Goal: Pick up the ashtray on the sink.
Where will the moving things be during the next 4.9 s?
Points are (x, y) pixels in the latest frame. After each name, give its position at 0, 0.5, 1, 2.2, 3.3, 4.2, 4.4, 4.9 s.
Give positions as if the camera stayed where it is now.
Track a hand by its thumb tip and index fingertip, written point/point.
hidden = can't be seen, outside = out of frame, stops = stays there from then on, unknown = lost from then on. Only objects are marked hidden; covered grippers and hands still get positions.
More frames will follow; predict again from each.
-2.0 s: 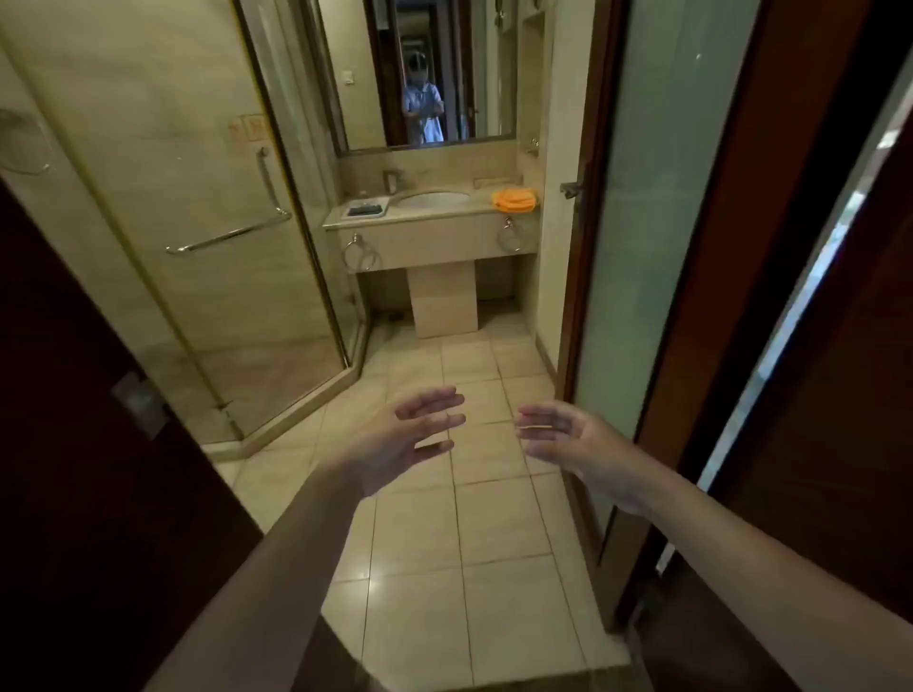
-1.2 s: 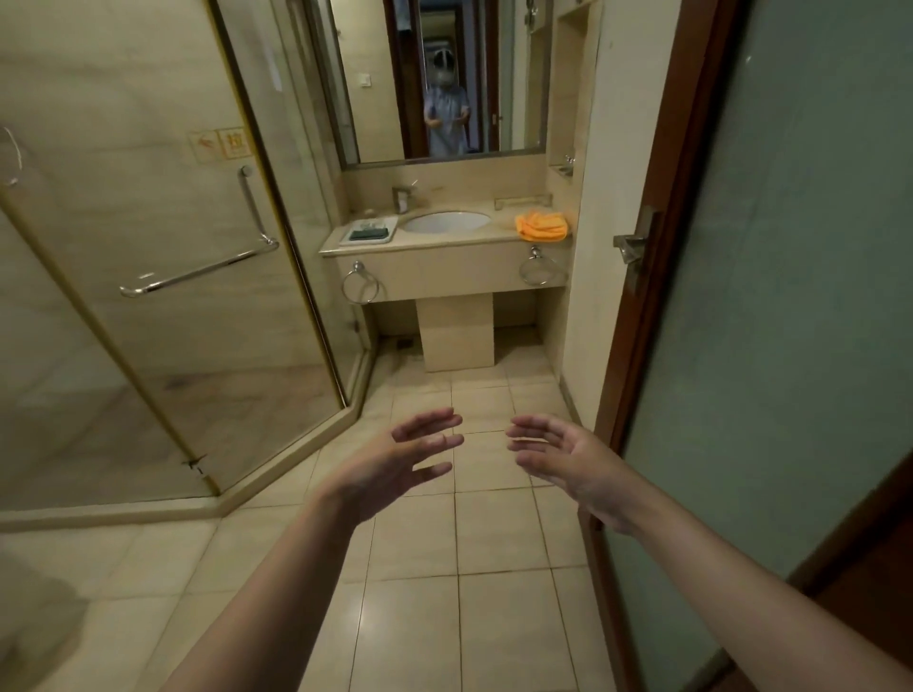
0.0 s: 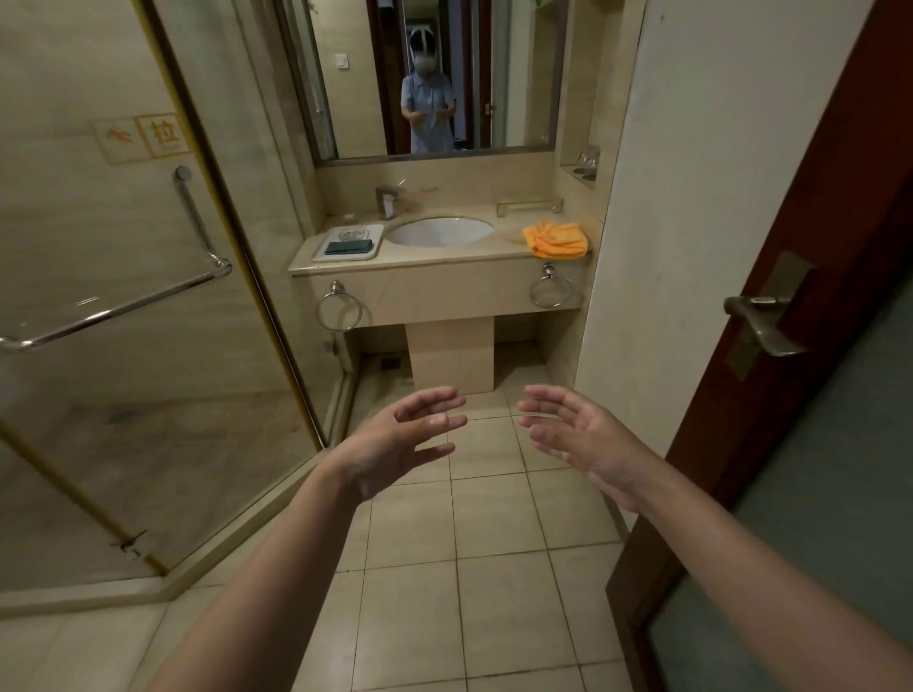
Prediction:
left hand: (449, 422)/(457, 391) (454, 426)/(459, 396) (492, 447)/(492, 410) (420, 320)/(427, 308) (387, 245)/(393, 236) (374, 218)/(377, 217) (365, 220)/(367, 215) (345, 217)/(347, 220)
right hand: (526, 431)/(521, 390) (511, 439)/(503, 401) (555, 455)/(539, 409) (459, 315)/(458, 305) (414, 235)/(414, 231) (391, 223)/(390, 221) (382, 222)/(381, 219) (369, 220)/(367, 218)

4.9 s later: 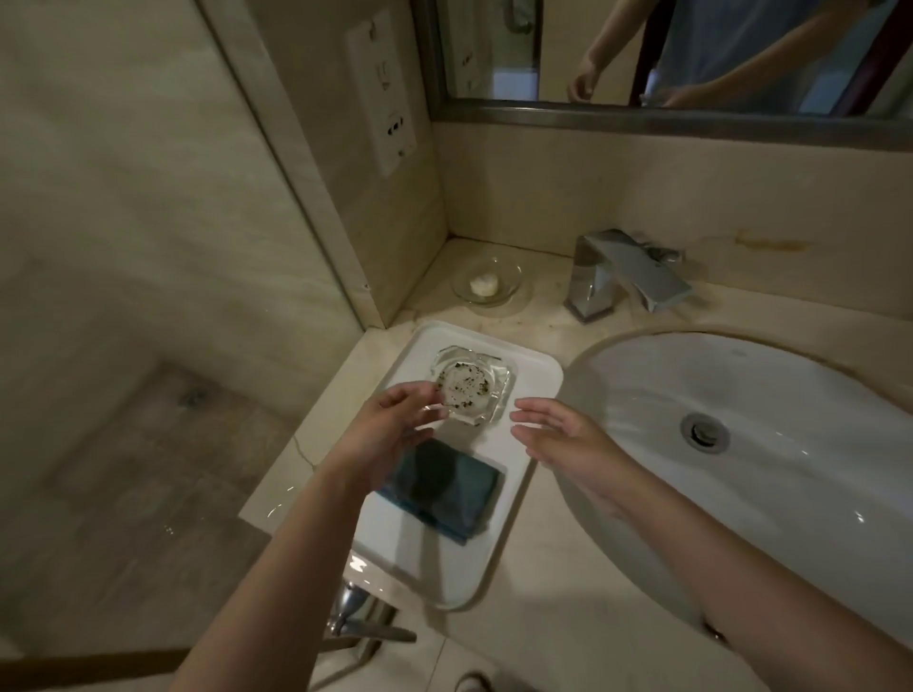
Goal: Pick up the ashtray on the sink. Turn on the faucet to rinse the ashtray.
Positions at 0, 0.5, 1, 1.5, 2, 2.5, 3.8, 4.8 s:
clear glass ashtray: (468, 387) (465, 386) (480, 377) (576, 341) (665, 369) (672, 381) (664, 351) (674, 353)
left hand: (433, 391)/(443, 389) (434, 382)/(437, 379) (451, 380)/(462, 371) (540, 345)/(549, 333) (629, 355)/(651, 363) (647, 382)/(669, 387) (638, 350)/(659, 349) (647, 353)/(671, 350)
right hand: (510, 427)/(509, 404) (483, 406)/(493, 391) (502, 391)/(513, 382) (610, 361)/(615, 348) (709, 390)/(696, 379) (719, 387)/(703, 379) (659, 252)/(648, 247) (660, 248)/(646, 244)

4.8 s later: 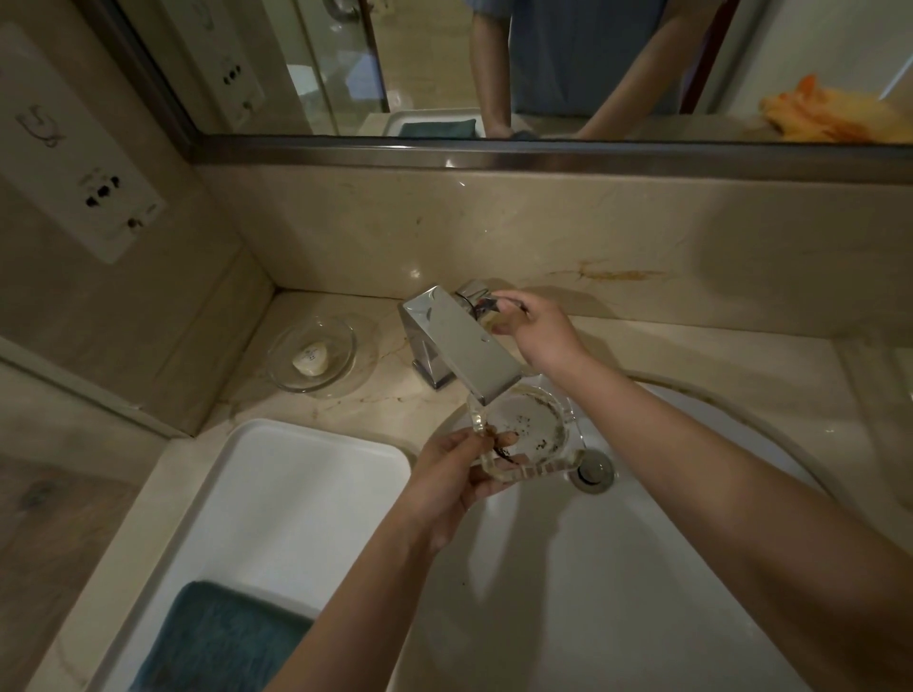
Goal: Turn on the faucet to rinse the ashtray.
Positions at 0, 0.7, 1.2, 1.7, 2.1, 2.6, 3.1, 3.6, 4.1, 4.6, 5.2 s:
clear glass ashtray: (525, 431) (541, 436) (540, 437) (538, 442) (534, 449) (531, 461) (543, 470) (536, 453) (568, 459) (591, 459) (526, 462)
left hand: (494, 438)/(515, 438) (512, 451)/(533, 444) (524, 471)/(549, 459) (515, 461)/(533, 454) (524, 482)/(534, 454) (523, 494)/(545, 455) (535, 509)/(562, 454) (528, 488)/(548, 422) (568, 453)/(580, 422) (610, 462)/(589, 397) (518, 390)/(550, 419)
right hand: (496, 300)/(484, 293) (543, 433)/(538, 416) (522, 442)/(564, 391) (544, 444)/(543, 422) (510, 471)/(546, 433) (546, 428)/(543, 448) (514, 451)/(551, 408) (542, 472)/(542, 445) (573, 439)/(555, 436) (578, 421)/(548, 422) (517, 427)/(481, 437)

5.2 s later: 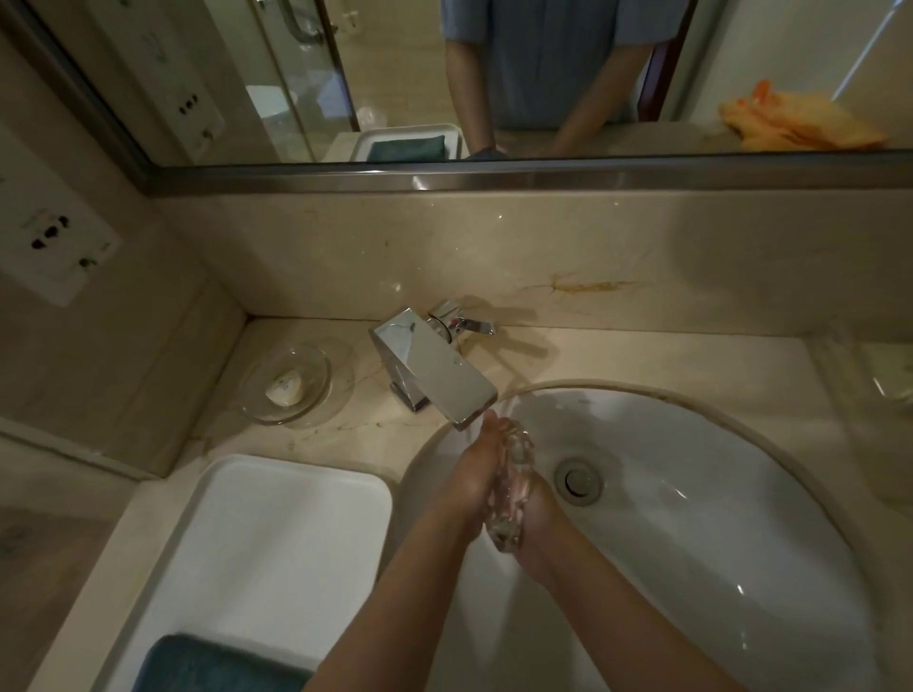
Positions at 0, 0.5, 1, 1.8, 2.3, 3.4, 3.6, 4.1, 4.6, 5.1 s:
clear glass ashtray: (509, 482) (504, 480) (494, 486) (492, 461) (494, 466) (494, 481) (496, 478) (485, 476) (493, 481) (485, 484)
left hand: (497, 409)/(532, 436) (492, 424)/(518, 428) (492, 427)/(520, 449) (443, 425)/(488, 429) (456, 431)/(493, 437) (508, 484)/(517, 462) (515, 472)/(514, 446) (490, 473)/(505, 437) (477, 451)/(502, 441) (468, 434)/(508, 446)

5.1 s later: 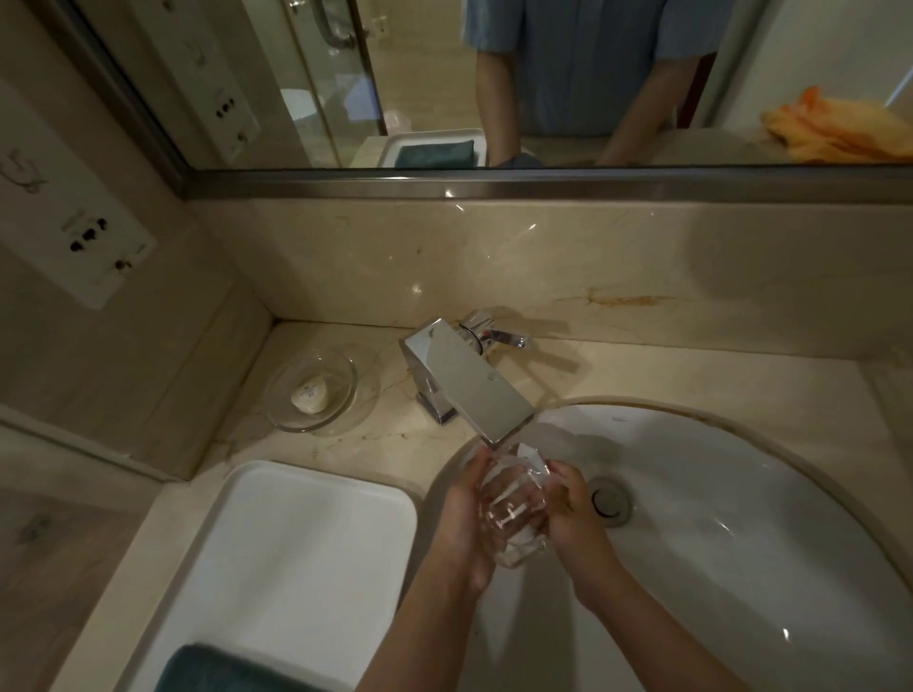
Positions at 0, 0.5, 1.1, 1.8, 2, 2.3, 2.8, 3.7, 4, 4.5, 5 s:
clear glass ashtray: (514, 504) (513, 496) (526, 489) (538, 495) (549, 488) (548, 489) (535, 510) (541, 523) (534, 520) (530, 498) (525, 505)
left hand: (498, 450)/(540, 465) (484, 457)/(526, 463) (501, 452)/(534, 455) (542, 485)/(545, 447) (529, 482)/(542, 463) (508, 505)/(530, 458) (535, 485)/(550, 481) (531, 509)/(528, 505) (510, 473)/(525, 475) (536, 495)/(542, 459) (500, 452)/(523, 454)
right hand: (541, 470)/(530, 467) (499, 526)/(484, 464) (508, 503)/(527, 456) (554, 463)/(535, 465) (569, 460)/(557, 454) (557, 461)/(551, 457) (537, 468)/(529, 485) (552, 456)/(546, 490) (524, 443)/(520, 459) (534, 461)/(522, 475) (539, 456)/(521, 440)

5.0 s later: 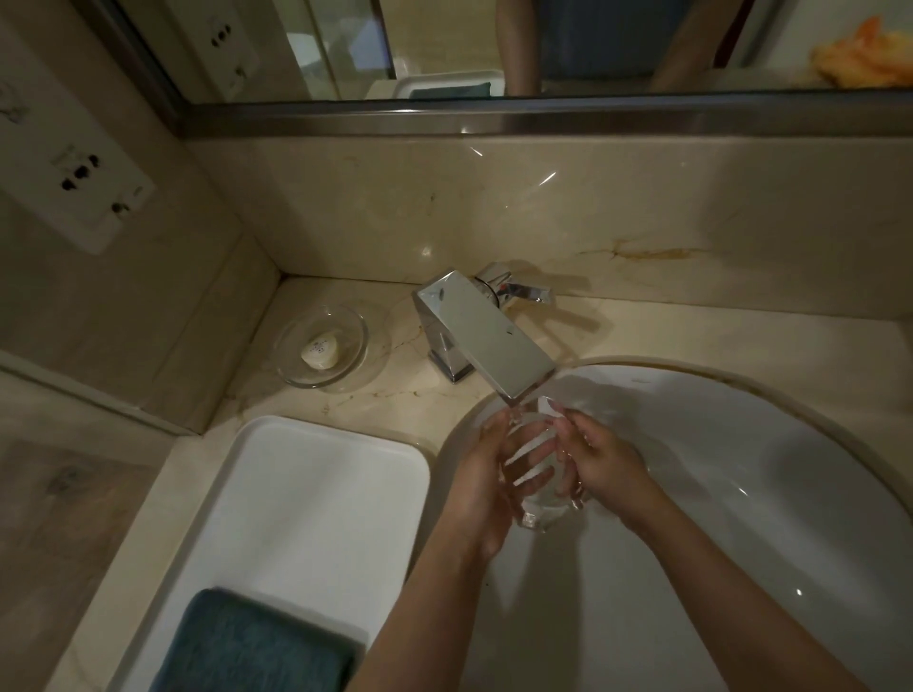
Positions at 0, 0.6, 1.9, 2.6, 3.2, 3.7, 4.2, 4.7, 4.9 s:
clear glass ashtray: (539, 464) (543, 452) (533, 460) (528, 449) (527, 463) (533, 455) (543, 448) (539, 450) (533, 454)
left hand: (515, 410)/(538, 413) (508, 405)/(538, 407) (499, 448)/(518, 443) (509, 468)/(516, 433) (483, 420)/(529, 418) (498, 406)/(532, 413) (502, 400)/(526, 412) (505, 413)/(537, 405) (517, 418)/(528, 406)
right hand: (555, 416)/(537, 400) (545, 470)/(533, 406) (533, 428)/(534, 421) (506, 414)/(517, 411) (501, 426)/(496, 410) (522, 486)/(522, 426) (504, 483)/(519, 437) (548, 459)/(546, 445) (545, 464)/(540, 451)

